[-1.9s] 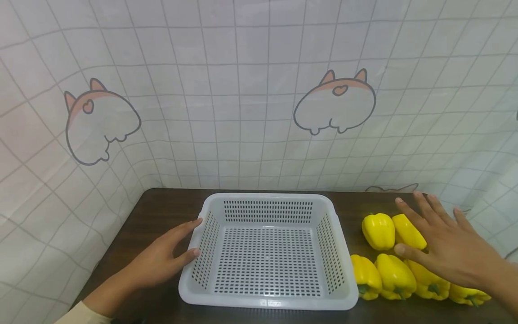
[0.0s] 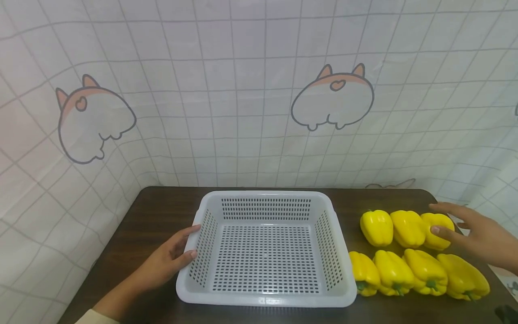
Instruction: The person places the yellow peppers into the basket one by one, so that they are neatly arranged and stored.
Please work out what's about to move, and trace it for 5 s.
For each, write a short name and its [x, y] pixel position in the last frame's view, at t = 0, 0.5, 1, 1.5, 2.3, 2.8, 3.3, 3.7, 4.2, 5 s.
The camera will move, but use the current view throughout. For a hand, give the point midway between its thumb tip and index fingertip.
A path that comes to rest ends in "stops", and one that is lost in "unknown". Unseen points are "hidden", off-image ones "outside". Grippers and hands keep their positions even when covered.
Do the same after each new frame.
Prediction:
yellow bell pepper: [436, 230] [436, 230] [436, 230] [437, 231] [438, 231] [444, 224] [444, 214] [434, 210] [414, 207] [383, 206]
right hand: [421, 215] [428, 219] [430, 222] [425, 221] [426, 222] [440, 215] [441, 205] [429, 201] [409, 200] [378, 200]

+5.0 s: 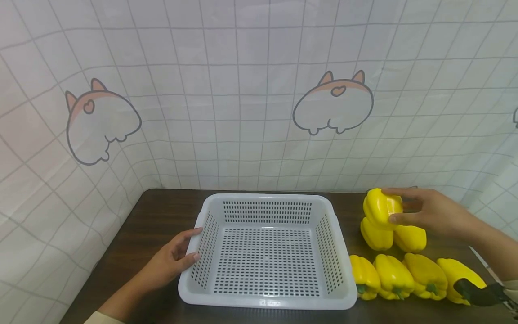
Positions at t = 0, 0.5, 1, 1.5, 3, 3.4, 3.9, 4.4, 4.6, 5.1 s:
yellow bell pepper: [382, 209] [365, 208] [351, 207] [338, 209] [306, 211] [298, 210] [289, 211] [280, 213] [277, 215] [269, 216]
right hand: [378, 203] [362, 201] [350, 201] [336, 203] [305, 205] [297, 205] [288, 206] [278, 208] [275, 209] [268, 211]

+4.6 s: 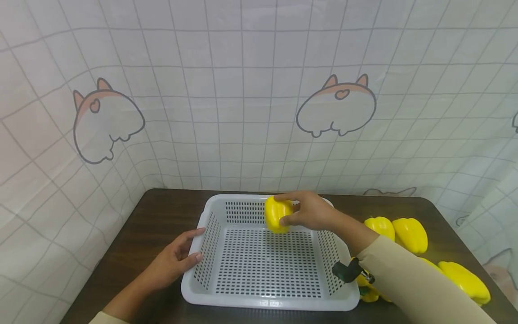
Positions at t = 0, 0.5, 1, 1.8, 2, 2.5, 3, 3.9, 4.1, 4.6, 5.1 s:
yellow bell pepper: [278, 215] [271, 216] [263, 218] [251, 223] [249, 224] [242, 227] [239, 229] [232, 233] stops
right hand: [276, 209] [269, 211] [262, 212] [250, 217] [247, 218] [241, 220] [237, 222] [231, 226] stops

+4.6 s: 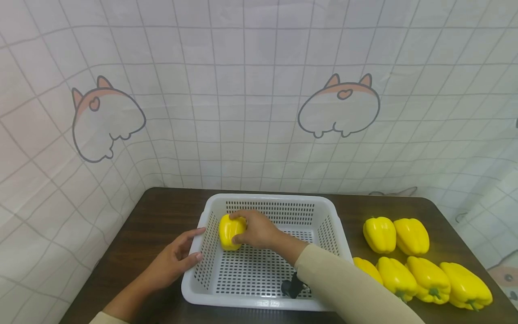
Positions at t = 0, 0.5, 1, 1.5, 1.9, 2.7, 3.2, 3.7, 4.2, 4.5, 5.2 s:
right hand: [233, 226] [233, 227] [236, 225] [251, 218] [267, 219] [302, 211] [326, 208] [347, 208] [368, 206] [380, 206] [399, 215]

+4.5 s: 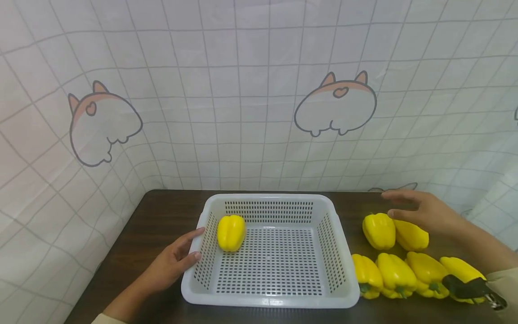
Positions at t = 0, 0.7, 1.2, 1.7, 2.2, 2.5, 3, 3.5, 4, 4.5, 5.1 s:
yellow bell pepper: [412, 236] [412, 236] [412, 236] [409, 232] [406, 229] [405, 229] [408, 229] [409, 219] [404, 210] [394, 206] [378, 205]
right hand: [378, 203] [398, 211] [403, 218] [404, 220] [403, 220] [403, 219] [405, 218] [409, 209] [407, 201] [398, 196] [383, 194]

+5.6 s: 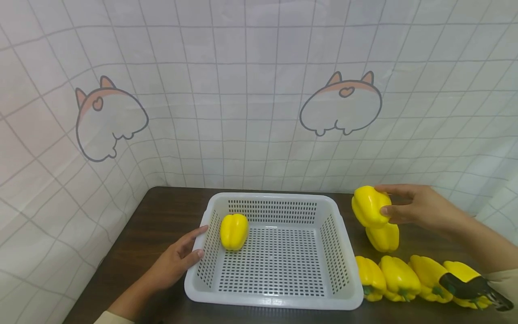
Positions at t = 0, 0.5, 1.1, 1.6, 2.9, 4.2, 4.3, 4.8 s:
yellow bell pepper: [371, 207] [356, 208] [338, 208] [327, 208] [302, 211] [282, 217] [281, 217] [275, 222]
right hand: [372, 198] [358, 198] [340, 199] [329, 199] [304, 201] [284, 208] [282, 209] [276, 213]

